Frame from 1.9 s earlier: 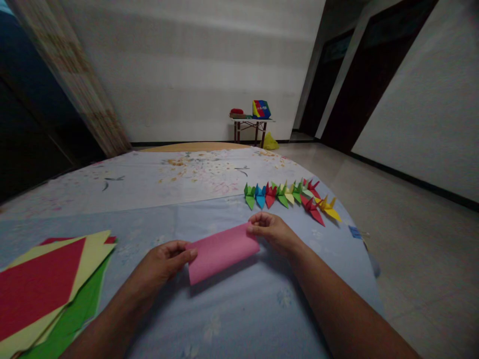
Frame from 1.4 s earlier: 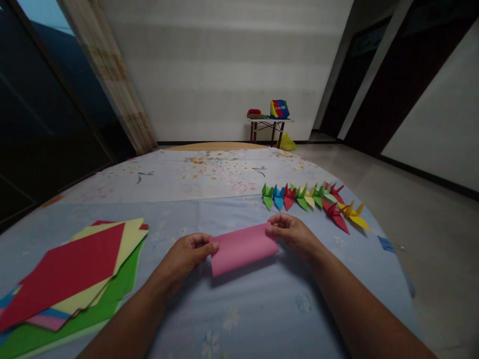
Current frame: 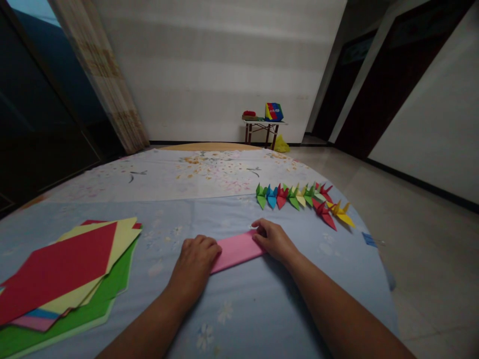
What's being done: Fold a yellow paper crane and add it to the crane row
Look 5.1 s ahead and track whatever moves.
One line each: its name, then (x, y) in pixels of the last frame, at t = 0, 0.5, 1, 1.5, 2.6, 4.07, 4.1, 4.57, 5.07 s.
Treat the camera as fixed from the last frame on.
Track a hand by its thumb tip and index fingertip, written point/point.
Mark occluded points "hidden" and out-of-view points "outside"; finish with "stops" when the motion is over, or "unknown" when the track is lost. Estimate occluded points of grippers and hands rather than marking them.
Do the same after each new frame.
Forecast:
pink origami paper: (237, 250) (238, 250) (226, 253) (240, 249) (235, 251) (246, 276) (246, 276) (238, 258) (237, 254)
left hand: (217, 254)/(223, 257) (224, 264)/(223, 257) (224, 263)/(221, 258) (224, 263)/(223, 258) (210, 272)/(218, 252) (222, 270)/(231, 268) (222, 272)/(232, 270) (217, 274)/(234, 259) (232, 277)/(232, 269)
right hand: (256, 236)/(251, 228) (256, 236)/(254, 223) (229, 256)/(227, 235) (268, 241)/(270, 221) (262, 253)/(260, 222) (253, 267)/(245, 265) (253, 268)/(246, 268) (250, 269)/(244, 265) (244, 259)/(251, 262)

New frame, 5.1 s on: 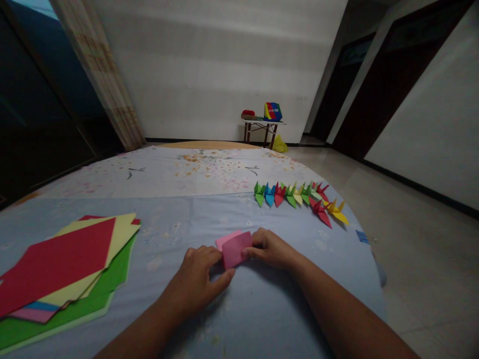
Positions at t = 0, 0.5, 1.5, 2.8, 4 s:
left hand: (230, 271)/(230, 263) (229, 269)/(232, 261) (229, 278)/(229, 261) (224, 257)/(226, 259) (226, 263)/(225, 261)
right hand: (242, 254)/(248, 258) (239, 250)/(239, 235) (236, 249)/(238, 230) (237, 250)/(230, 242) (248, 253)/(250, 224)

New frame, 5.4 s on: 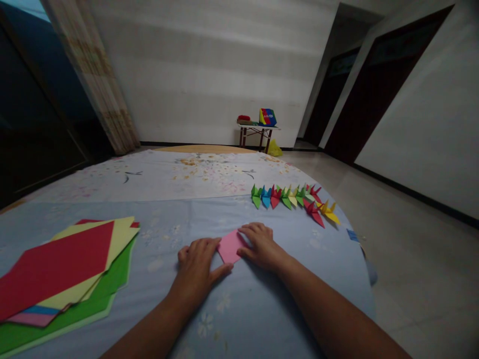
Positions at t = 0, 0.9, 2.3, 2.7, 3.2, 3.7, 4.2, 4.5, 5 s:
left hand: (227, 264)/(221, 243) (225, 255)/(227, 244) (219, 271)/(229, 271) (215, 271)/(229, 265) (215, 273)/(231, 269) (214, 277)/(235, 260) (217, 278)/(235, 265) (216, 279)/(235, 266) (214, 272)/(234, 266)
right hand: (239, 253)/(237, 231) (243, 237)/(237, 238) (250, 255)/(241, 256) (247, 253)/(242, 250) (237, 242)/(242, 243) (237, 242)/(240, 241) (236, 243)/(239, 240) (236, 244)/(239, 240) (237, 240)/(245, 221)

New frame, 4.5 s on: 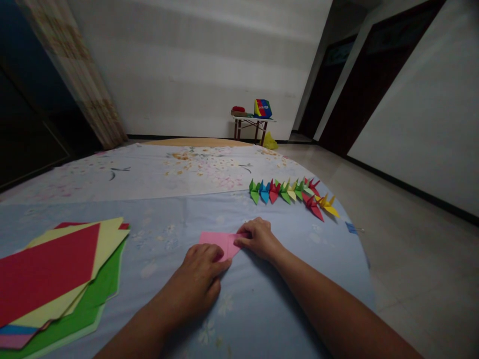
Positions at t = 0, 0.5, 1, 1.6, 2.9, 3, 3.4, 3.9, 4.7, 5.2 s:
left hand: (215, 281)/(235, 266) (213, 273)/(234, 266) (213, 274)/(234, 263) (212, 274)/(234, 262) (217, 269)/(235, 263) (219, 268)/(235, 264) (220, 267)/(234, 263) (220, 268)/(234, 263) (218, 267)/(232, 260) (219, 272)/(234, 265)
right hand: (235, 242)/(238, 238) (236, 238)/(244, 218) (239, 239)/(243, 230) (238, 237)/(245, 240) (237, 235)/(244, 224) (237, 236)/(245, 223) (255, 224)/(261, 212) (246, 234)/(254, 216) (238, 241)/(244, 224) (238, 242)/(243, 224)

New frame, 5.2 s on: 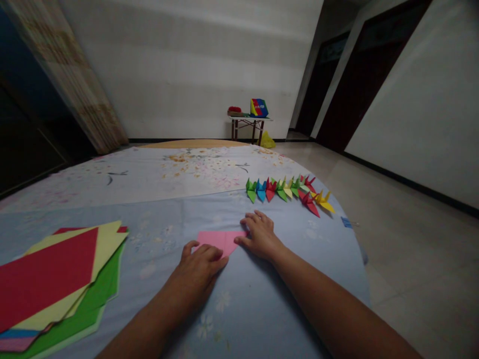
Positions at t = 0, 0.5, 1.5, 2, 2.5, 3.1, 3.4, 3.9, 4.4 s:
pink origami paper: (224, 240) (224, 240) (213, 223) (236, 245) (233, 249) (231, 248) (228, 245) stops
left hand: (217, 270)/(232, 263) (215, 271)/(232, 264) (214, 236)/(213, 237) (217, 246)/(209, 239) (223, 256)/(226, 251) (222, 259)/(225, 250) (222, 259)/(226, 250) (224, 261)/(232, 252) (223, 260)/(232, 252)
right hand: (236, 240)/(241, 223) (234, 241)/(237, 222) (237, 225)/(236, 210) (236, 232)/(233, 229) (236, 251)/(232, 236) (252, 256)/(244, 256) (237, 239)/(238, 239) (231, 239)/(232, 236) (230, 241)/(232, 236)

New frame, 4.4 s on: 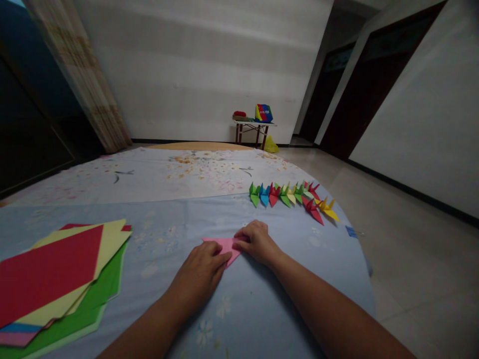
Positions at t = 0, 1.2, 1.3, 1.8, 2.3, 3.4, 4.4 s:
left hand: (225, 265)/(234, 256) (231, 262)/(232, 257) (231, 263)/(232, 258) (230, 263)/(232, 258) (232, 264)/(234, 257) (230, 263)/(232, 245) (246, 306)/(239, 270)
right hand: (233, 245)/(234, 240) (232, 245)/(235, 239) (233, 244)/(235, 238) (235, 241)/(244, 225) (244, 237)/(253, 220) (252, 238)/(257, 218) (247, 241)/(249, 219)

